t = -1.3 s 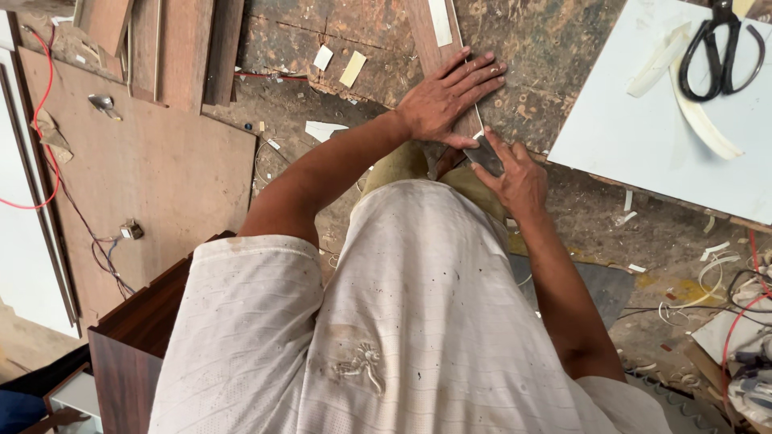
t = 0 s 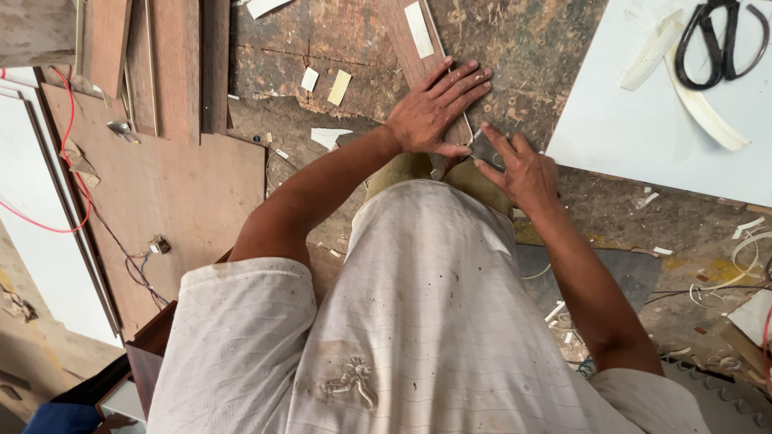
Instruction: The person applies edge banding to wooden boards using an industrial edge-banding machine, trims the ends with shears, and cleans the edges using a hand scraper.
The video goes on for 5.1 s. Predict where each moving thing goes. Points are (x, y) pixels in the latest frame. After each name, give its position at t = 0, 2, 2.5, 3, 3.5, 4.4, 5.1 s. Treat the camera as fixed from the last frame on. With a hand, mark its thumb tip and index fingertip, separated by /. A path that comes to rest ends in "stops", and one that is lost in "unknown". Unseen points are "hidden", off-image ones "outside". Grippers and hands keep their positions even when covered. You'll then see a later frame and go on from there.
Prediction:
brown edge-banded wooden board: (422, 60) (434, 62) (440, 68) (438, 65) (420, 38) outside (418, 8)
slotted metal scraper blade: (492, 154) (491, 109) (487, 97) (469, 54) (457, 39) (456, 35) outside
thin curled edge-banding trimming: (470, 133) (456, 120) (445, 112) (429, 91) (419, 92) (425, 79) (372, 48)
left hand: (473, 156)/(488, 81) outside (444, 3)/outside outside (430, 4)/outside (493, 125)/(510, 75) (485, 126)/(515, 74)
right hand: (477, 166)/(486, 126) (474, 126)/(470, 86) (466, 111)/(468, 67) (455, 73)/(455, 26) (443, 56)/(444, 4) (450, 47)/outside outside

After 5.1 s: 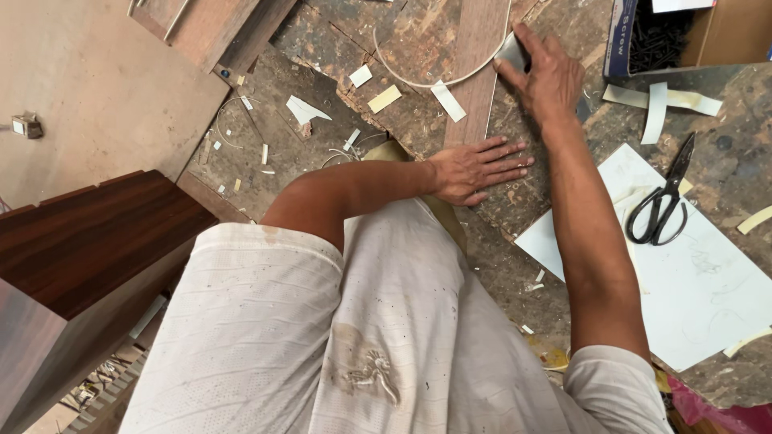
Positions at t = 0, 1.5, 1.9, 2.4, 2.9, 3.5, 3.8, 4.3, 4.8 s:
brown edge-banded wooden board: (475, 75) (482, 50) (483, 45) (483, 56) (477, 66) (478, 64) (476, 54) (483, 149) (492, 142)
slotted metal scraper blade: (521, 60) outside outside (578, 59) (600, 213) (588, 231) stops
thin curled edge-banding trimming: (425, 84) outside outside outside outside (311, 269) (311, 269) hidden hidden
bunch of edge-banding offcuts: hidden hidden outside outside outside (312, 90) (311, 198) hidden hidden
left hand: (485, 198)/(527, 172) (504, 145)/(544, 105) (506, 145)/(544, 106) (506, 138)/(537, 97) outside (361, 135)/(355, 95) (310, 225)/(297, 207) (480, 139)/(488, 123) (467, 171)/(478, 175)
right hand: (498, 68)/(519, 26) outside outside (567, 59)/(593, 24) (579, 206)/(632, 196) (437, 178)/(467, 139) (444, 170)/(481, 127) (502, 267)/(484, 210) (497, 228)/(496, 220)

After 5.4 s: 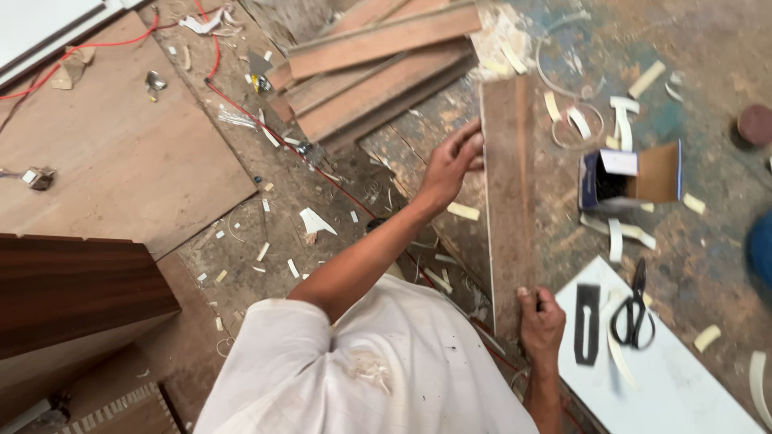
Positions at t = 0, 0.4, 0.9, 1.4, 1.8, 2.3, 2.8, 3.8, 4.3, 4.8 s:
brown edge-banded wooden board: (511, 211) (478, 191) (463, 184) (669, 297) (694, 294) (699, 298) stops
slotted metal scraper blade: (586, 324) (586, 324) (586, 324) (586, 324) (586, 324) (589, 313) (531, 322) (513, 281) stops
reddish edge-banded wooden board: (386, 40) (386, 40) (386, 40) (386, 40) (416, 35) (466, 109) (497, 168) (509, 167) (506, 170) (503, 177)
left hand: (479, 145)/(483, 128) (446, 90)/(453, 105) (428, 75)/(437, 100) (395, 58)/(383, 37) (409, 65)/(400, 25) (453, 136)/(488, 126) (482, 192)/(513, 187) (507, 267)/(537, 244) (504, 267)/(538, 243) (501, 268)/(534, 246)
right hand: (523, 292)/(523, 300) (501, 260)/(505, 263) (489, 262)/(497, 262) (651, 352)/(638, 351) (660, 361)/(671, 368) (572, 323)/(607, 324) (529, 316)/(529, 321) (492, 282)/(525, 276) stops

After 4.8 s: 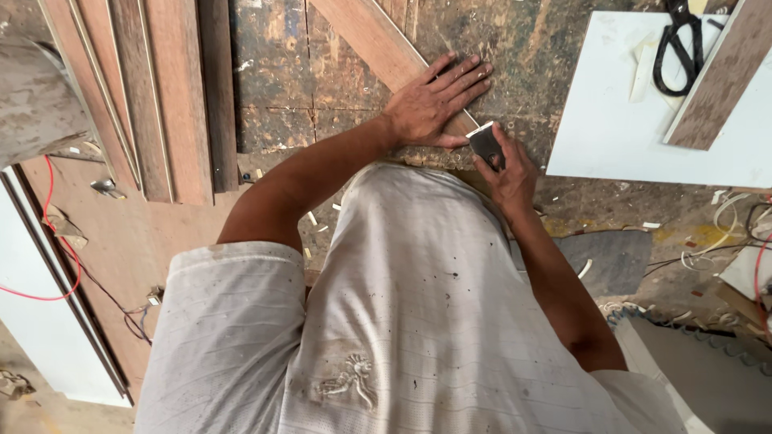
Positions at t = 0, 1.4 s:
reddish edge-banded wooden board: (384, 51) (395, 63)

